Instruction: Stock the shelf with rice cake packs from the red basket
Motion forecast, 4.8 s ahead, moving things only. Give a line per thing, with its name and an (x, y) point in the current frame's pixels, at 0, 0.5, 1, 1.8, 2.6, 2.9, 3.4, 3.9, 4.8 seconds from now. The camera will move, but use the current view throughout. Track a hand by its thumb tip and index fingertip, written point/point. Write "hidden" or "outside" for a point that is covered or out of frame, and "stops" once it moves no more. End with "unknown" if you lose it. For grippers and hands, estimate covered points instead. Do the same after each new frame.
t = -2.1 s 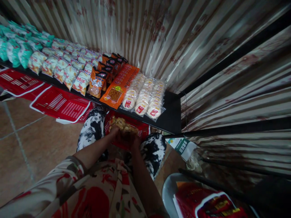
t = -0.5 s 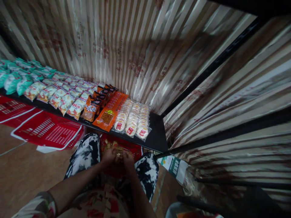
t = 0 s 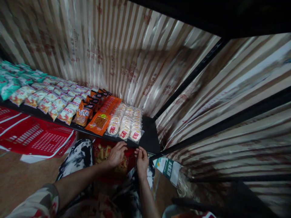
left hand: (122, 151)/(128, 151) (130, 139)/(133, 131) (129, 137)/(131, 130) (130, 137)/(132, 128) (121, 139)/(123, 131) (122, 140)/(124, 133) (124, 139)/(127, 133) (123, 140)/(127, 134) (125, 139)/(127, 133)
right hand: (140, 149)/(138, 147) (139, 135)/(144, 132) (136, 133)/(142, 129) (136, 132)/(142, 127) (123, 131)/(125, 125) (123, 132)/(126, 126) (126, 124)/(127, 119) (127, 122)/(127, 117) (126, 121)/(126, 116)

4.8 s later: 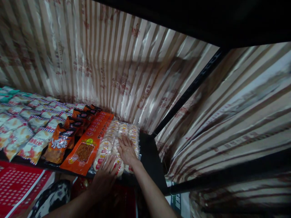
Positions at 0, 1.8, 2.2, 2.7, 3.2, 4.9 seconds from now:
row of round rice cake packs: (133, 144) (131, 153) stops
left hand: (117, 175)/(120, 164) (131, 125)/(132, 126) (133, 124)/(132, 124) (132, 123)/(130, 124) (130, 127)/(131, 127) (131, 131)/(131, 132)
right hand: (118, 147)/(118, 139) (139, 126)/(138, 125) (139, 126)/(139, 127) unknown

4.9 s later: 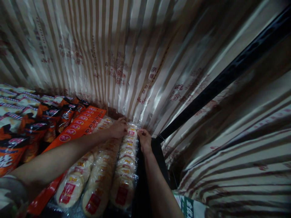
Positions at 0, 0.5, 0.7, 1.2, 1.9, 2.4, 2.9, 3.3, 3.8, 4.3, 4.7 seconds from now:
left hand: (127, 133)/(126, 134) (124, 133)/(124, 133) (124, 132)/(124, 133) (125, 130)/(125, 132) (125, 129)/(125, 130) (125, 129)/(125, 132) (125, 129)/(125, 131) (125, 129)/(125, 131) (126, 129)/(125, 131) (129, 142)/(131, 139) (128, 140)/(130, 140)
right hand: (137, 130)/(138, 131) (137, 130)/(138, 130) (139, 132)/(140, 131) (138, 136)/(138, 136) (137, 135)/(137, 136) (139, 137)/(139, 139) unknown

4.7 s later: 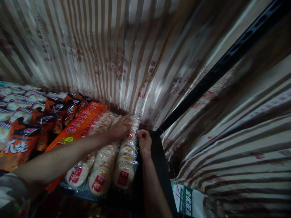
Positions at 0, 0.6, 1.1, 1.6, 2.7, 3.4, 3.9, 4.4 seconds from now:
left hand: (129, 131)/(131, 132) (129, 132)/(129, 133) (129, 129)/(129, 131) (129, 132)/(128, 133) (128, 130)/(129, 132) (129, 136)/(128, 135) (128, 136)/(127, 137) (128, 136)/(126, 138)
right hand: (139, 131)/(139, 132) (135, 139)/(136, 141) (136, 137)/(136, 139) (136, 135)/(136, 137) (135, 142)/(138, 146) (135, 141)/(138, 145) (136, 142)/(139, 147) (133, 153)/(137, 157)

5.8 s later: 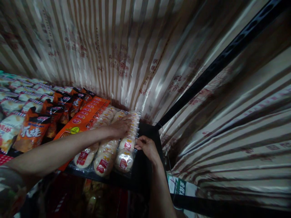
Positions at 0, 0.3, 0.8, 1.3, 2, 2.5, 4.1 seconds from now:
left hand: (127, 133)/(127, 132) (127, 133)/(127, 134) (126, 133)/(127, 134) (126, 132)/(127, 134) (127, 133)/(127, 135) (119, 167)/(123, 164) (117, 109)/(118, 110)
right hand: (134, 139)/(137, 142) (135, 141)/(139, 146) (131, 151)/(136, 155) (132, 148)/(136, 151) stops

